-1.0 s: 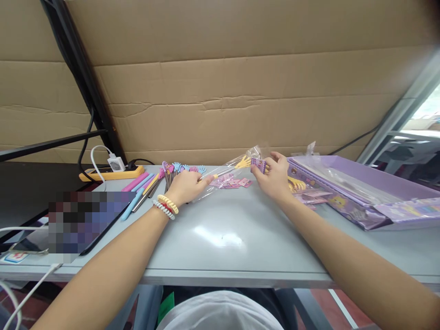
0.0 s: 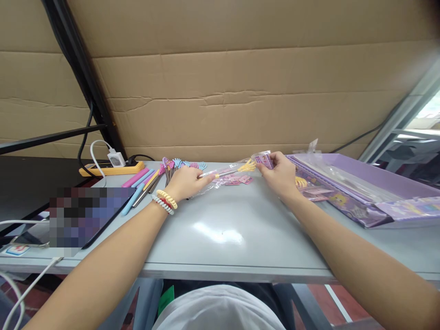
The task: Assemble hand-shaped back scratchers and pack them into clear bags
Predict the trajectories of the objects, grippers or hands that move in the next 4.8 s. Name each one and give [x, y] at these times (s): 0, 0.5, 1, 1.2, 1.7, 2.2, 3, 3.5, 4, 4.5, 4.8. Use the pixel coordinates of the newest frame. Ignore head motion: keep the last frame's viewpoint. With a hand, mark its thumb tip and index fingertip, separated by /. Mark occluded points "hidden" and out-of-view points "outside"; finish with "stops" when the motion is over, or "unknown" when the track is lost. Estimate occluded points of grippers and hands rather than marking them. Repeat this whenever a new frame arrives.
small purple label card: [263, 160] [264, 160] [266, 159] [267, 159] [262, 162] [261, 164] [258, 168] [269, 159] [261, 166] [260, 168] [260, 170]
right hand: [260, 164]/[266, 163] [266, 160]/[267, 167] [265, 160]/[268, 155] [266, 160]/[271, 151] [258, 162]/[267, 161] [255, 164]/[264, 163] [251, 168]/[257, 168] [262, 158]/[267, 161] [255, 168]/[264, 160] [254, 166]/[255, 169] [257, 166]/[257, 169]

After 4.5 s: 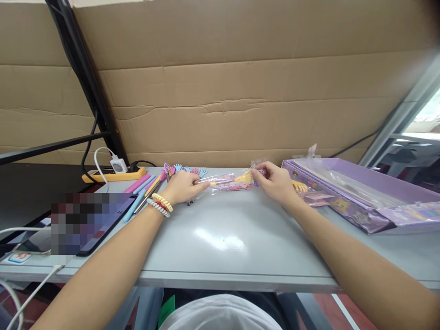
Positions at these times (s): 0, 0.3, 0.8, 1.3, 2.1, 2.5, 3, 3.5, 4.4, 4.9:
right hand: [254, 171]/[256, 174] [258, 171]/[257, 174] [257, 170]/[255, 169] [255, 173]/[254, 175] [261, 167]/[262, 162] [260, 169]/[262, 164] [260, 171]/[260, 165] [260, 169]/[265, 165] [260, 171]/[266, 168] [260, 172]/[266, 169]

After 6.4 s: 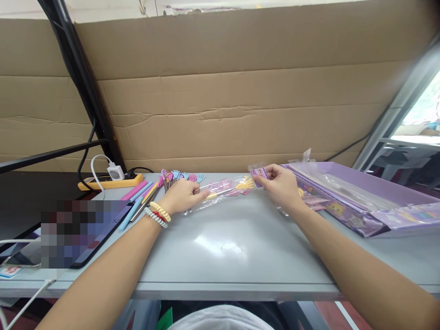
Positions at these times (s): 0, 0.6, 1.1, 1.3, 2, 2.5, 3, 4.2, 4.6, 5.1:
yellow back scratcher in clear bag: [219, 192] [218, 196] [218, 196] [218, 196] [216, 202] [214, 198] [214, 200] [194, 207] stops
small purple label card: [258, 175] [259, 174] [257, 177] [257, 177] [258, 179] [256, 181] [257, 181] [259, 180] [250, 187] [255, 184]
left hand: [210, 192]/[191, 198] [209, 191]/[191, 198] [209, 191]/[191, 198] [209, 192]/[191, 198] [210, 197]/[193, 202] [209, 194]/[194, 201] [210, 196]/[196, 205] [235, 188]/[237, 191] stops
right hand: [254, 176]/[260, 178] [254, 175]/[261, 180] [253, 179]/[257, 178] [253, 178]/[257, 179] [255, 180]/[259, 186] [255, 180]/[254, 178] [254, 178]/[251, 176] [249, 183]/[249, 182] [246, 191]/[242, 193] [252, 186]/[247, 189]

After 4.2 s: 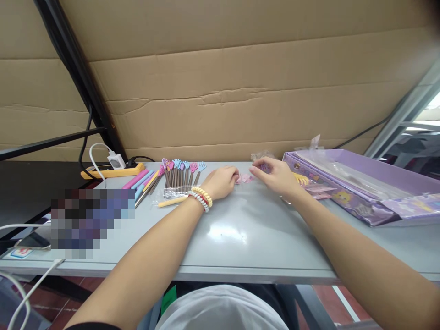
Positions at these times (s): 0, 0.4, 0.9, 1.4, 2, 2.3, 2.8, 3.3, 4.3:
small purple label card: [263, 168] [253, 175] [258, 172] [263, 169] [254, 172] [250, 174] stops
left hand: [237, 176]/[239, 179] [241, 174]/[238, 182] [240, 175]/[240, 179] [237, 179]/[249, 176] [240, 180]/[248, 182] [242, 178]/[249, 179] [243, 178]/[249, 169] [244, 178]/[246, 170] [243, 178]/[244, 168]
right hand: [252, 171]/[251, 170] [248, 179]/[244, 181] [254, 174]/[249, 177] [256, 174]/[256, 158] [249, 176]/[248, 167] [245, 177]/[251, 179] [249, 180]/[252, 183] [249, 179]/[248, 173] [249, 178]/[251, 176]

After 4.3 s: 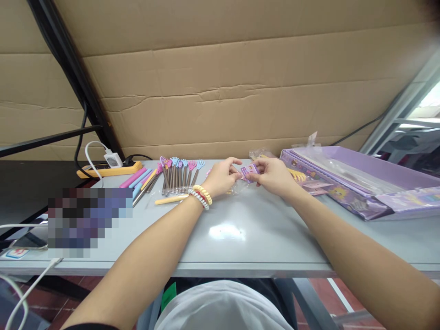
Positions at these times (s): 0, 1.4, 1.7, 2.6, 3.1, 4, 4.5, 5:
small purple label card: [249, 172] [254, 171] [256, 170] stops
left hand: [241, 175]/[242, 166] [245, 179]/[247, 173] [243, 183]/[250, 173] [248, 175]/[255, 170] [246, 178]/[248, 170] [246, 178]/[243, 182] [245, 171]/[240, 181] [244, 173]/[240, 184]
right hand: [247, 176]/[249, 173] [247, 175]/[250, 170] [250, 172]/[252, 168] [252, 168]/[254, 158] [249, 170]/[252, 160] [247, 174]/[251, 164] stops

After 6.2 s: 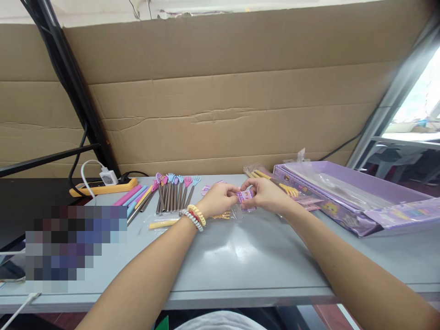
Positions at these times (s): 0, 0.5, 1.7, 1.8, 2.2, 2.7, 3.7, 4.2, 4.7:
small purple label card: [245, 197] [243, 199] [243, 197] [243, 197] [244, 197] [244, 198] [242, 198] [238, 202] [237, 207]
left hand: [240, 199]/[245, 199] [238, 193]/[241, 196] [234, 192]/[244, 189] [233, 193]/[244, 188] [232, 193]/[240, 189] [233, 192]/[239, 191] [238, 191]/[236, 198] [242, 193]/[233, 202] [239, 196]/[239, 206]
right hand: [242, 207]/[242, 194] [238, 202]/[240, 197] [244, 199]/[243, 190] [243, 199]/[243, 191] [243, 196]/[244, 188] [242, 198]/[245, 191] [241, 203]/[245, 203] [239, 204]/[246, 203] [236, 206]/[245, 205]

